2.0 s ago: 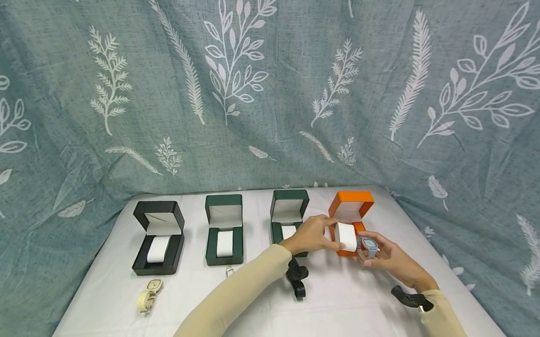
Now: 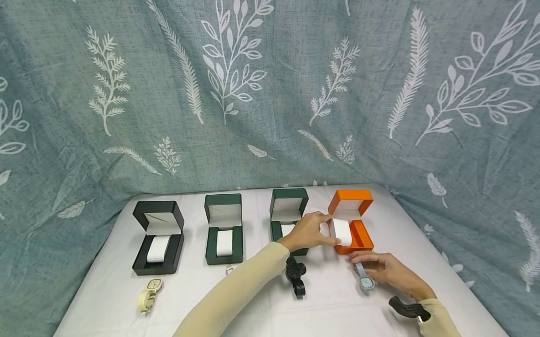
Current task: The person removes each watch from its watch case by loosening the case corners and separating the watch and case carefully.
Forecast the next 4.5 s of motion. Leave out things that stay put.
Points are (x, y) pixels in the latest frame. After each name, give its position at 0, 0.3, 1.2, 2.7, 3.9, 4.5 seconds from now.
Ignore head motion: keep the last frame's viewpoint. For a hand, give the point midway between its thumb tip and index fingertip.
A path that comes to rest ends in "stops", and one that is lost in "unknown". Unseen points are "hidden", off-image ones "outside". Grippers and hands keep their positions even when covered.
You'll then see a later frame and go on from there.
right hand: (360, 263) (359, 265) (359, 261) (371, 235) (367, 231) (366, 229)

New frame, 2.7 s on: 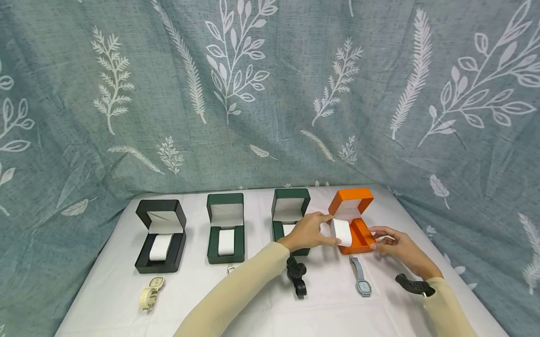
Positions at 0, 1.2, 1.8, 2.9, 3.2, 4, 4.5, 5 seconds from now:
white watch cushion: (341, 232) (341, 232) (341, 231) (345, 229) (348, 229) (354, 230) stops
left hand: (340, 226) (340, 225) (342, 225) (345, 224) (348, 224) (355, 226) stops

